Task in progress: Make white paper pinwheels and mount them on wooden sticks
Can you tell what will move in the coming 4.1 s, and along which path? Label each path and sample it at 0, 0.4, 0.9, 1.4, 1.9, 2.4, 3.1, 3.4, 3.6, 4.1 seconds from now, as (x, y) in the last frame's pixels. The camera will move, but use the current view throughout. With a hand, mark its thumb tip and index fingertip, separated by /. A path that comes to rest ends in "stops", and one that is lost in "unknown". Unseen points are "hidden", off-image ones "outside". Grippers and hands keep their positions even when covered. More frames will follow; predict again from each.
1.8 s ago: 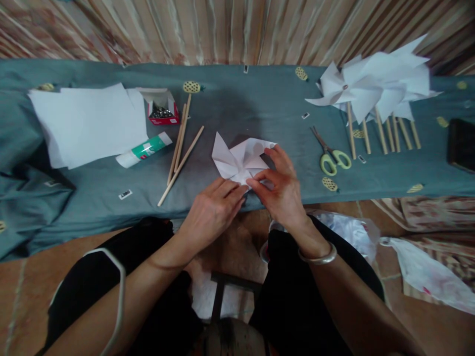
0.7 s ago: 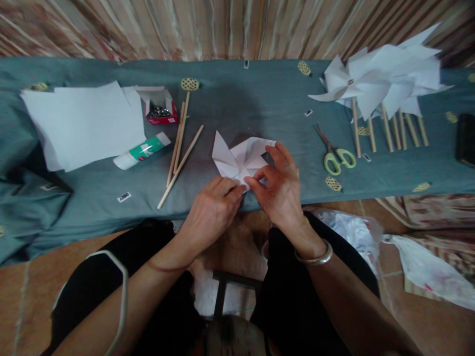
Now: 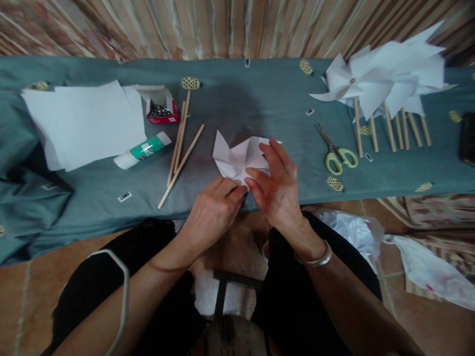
white paper pinwheel: (243, 165) (243, 165) (243, 166) (239, 170) (235, 173) (236, 169) (243, 167) (242, 168) (240, 169) (243, 166)
left hand: (242, 196)/(246, 192) (242, 196)/(245, 192) (243, 198)/(246, 192) (210, 170)/(217, 164) (202, 151)/(213, 141) (209, 142)/(221, 134) (229, 132)/(236, 122) (223, 129)/(230, 121) (217, 131)/(223, 123) (208, 137)/(216, 126)
right hand: (248, 177)/(241, 175) (248, 178)/(242, 175) (248, 180)/(234, 174) (253, 181)/(237, 174) (245, 178)/(236, 177) (257, 176)/(241, 168) (260, 177)/(243, 170) (255, 180)/(239, 174) (257, 183)/(239, 173) (267, 178)/(243, 168)

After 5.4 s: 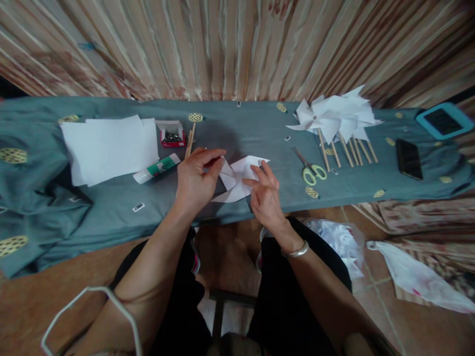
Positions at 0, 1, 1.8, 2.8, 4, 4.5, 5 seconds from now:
white paper pinwheel: (240, 179) (238, 180) (242, 177) (252, 167) (258, 175) (259, 178) (260, 180)
left hand: (222, 160)/(228, 154) (221, 159)/(228, 154) (220, 163)/(224, 154) (212, 156)/(200, 143) (258, 180)/(250, 172) (262, 181)/(255, 165) (260, 185)/(252, 174)
right hand: (254, 187)/(240, 182) (247, 189)/(236, 185) (264, 172)/(265, 163) (273, 164)/(285, 148) (265, 176)/(271, 152) (262, 181)/(271, 155) (263, 180)/(267, 164)

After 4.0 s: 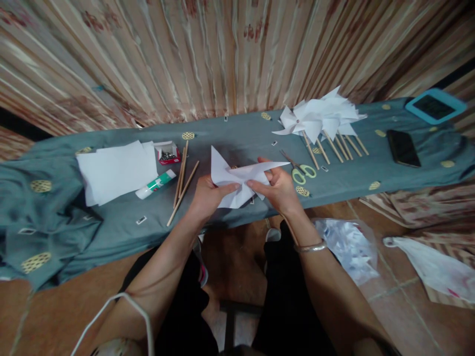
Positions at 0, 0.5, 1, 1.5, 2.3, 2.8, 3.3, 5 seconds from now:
right hand: (247, 181)/(255, 159) (245, 186)/(256, 161) (245, 185)/(251, 170) (243, 189)/(248, 169) (241, 190)/(242, 179) (253, 179)/(256, 172) (245, 185)/(250, 173) (162, 156)/(162, 161)

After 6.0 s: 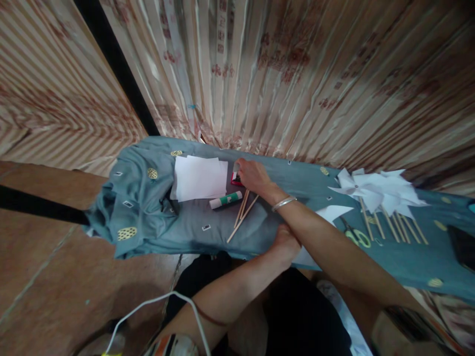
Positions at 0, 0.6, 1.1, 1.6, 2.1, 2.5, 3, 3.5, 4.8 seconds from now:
white paper pinwheel: (319, 225) (301, 222) (282, 192) (284, 193) (286, 195) (286, 195) (287, 196) (287, 195) (313, 218)
small metal thumbtack: hidden hidden (296, 220) (300, 224) (296, 221) (300, 221) (297, 225) (299, 224) (315, 219)
left hand: (306, 217)/(305, 221) (310, 219)/(303, 216) (282, 192)/(277, 190) (286, 192)/(280, 190) (287, 195)/(278, 190) (287, 195)/(279, 189) (289, 196)/(279, 190) (286, 196)/(277, 191) (320, 220)/(312, 215)
right hand: (242, 169)/(237, 165) (268, 167)/(268, 160) (298, 222)/(294, 217) (307, 225)/(297, 223) (300, 224)/(292, 219) (305, 222)/(296, 218) (301, 227)/(297, 223) (304, 222)/(298, 222) (319, 223)/(316, 222)

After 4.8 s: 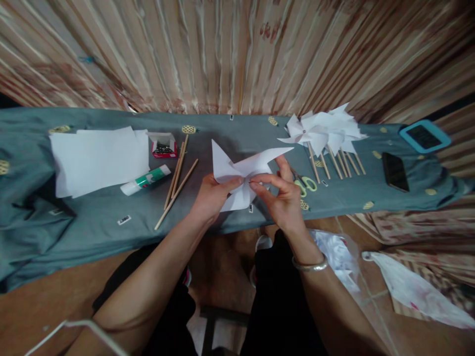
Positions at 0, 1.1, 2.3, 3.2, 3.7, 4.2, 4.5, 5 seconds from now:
right hand: (253, 183)/(249, 183) (252, 183)/(250, 183) (249, 184)/(257, 178) (250, 188)/(260, 164) (249, 188)/(257, 167) (247, 187)/(250, 181) (246, 187)/(250, 183) (244, 187)/(248, 185)

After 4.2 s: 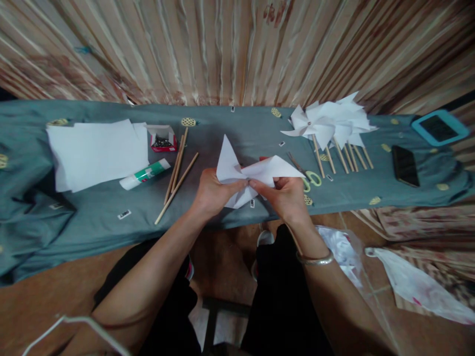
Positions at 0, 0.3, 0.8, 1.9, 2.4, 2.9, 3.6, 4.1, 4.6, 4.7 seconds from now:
white paper pinwheel: (248, 179) (246, 179) (245, 179) (250, 174) (255, 183) (250, 213) (259, 227) (254, 234) stops
wooden stick: (177, 188) (177, 188) (177, 188) (177, 188) (182, 176) (190, 176) (222, 230) (220, 233) stops
small metal thumbtack: (249, 181) (247, 181) (245, 181) (251, 177) (256, 185) (250, 201) (260, 208) hidden hidden hidden
left hand: (249, 182)/(243, 178) (249, 183)/(242, 177) (246, 181)/(240, 178) (229, 171)/(232, 166) (187, 172)/(192, 167) (204, 166)/(207, 161) (246, 211)/(246, 206) (242, 217)/(247, 210) stops
right hand: (248, 181)/(252, 175) (247, 181)/(251, 177) (244, 181)/(250, 180) (252, 176)/(259, 167) (261, 187)/(265, 169) (262, 207)/(263, 180) (273, 215)/(265, 196) (282, 224)/(303, 193) (279, 225)/(306, 191) (277, 223)/(306, 191)

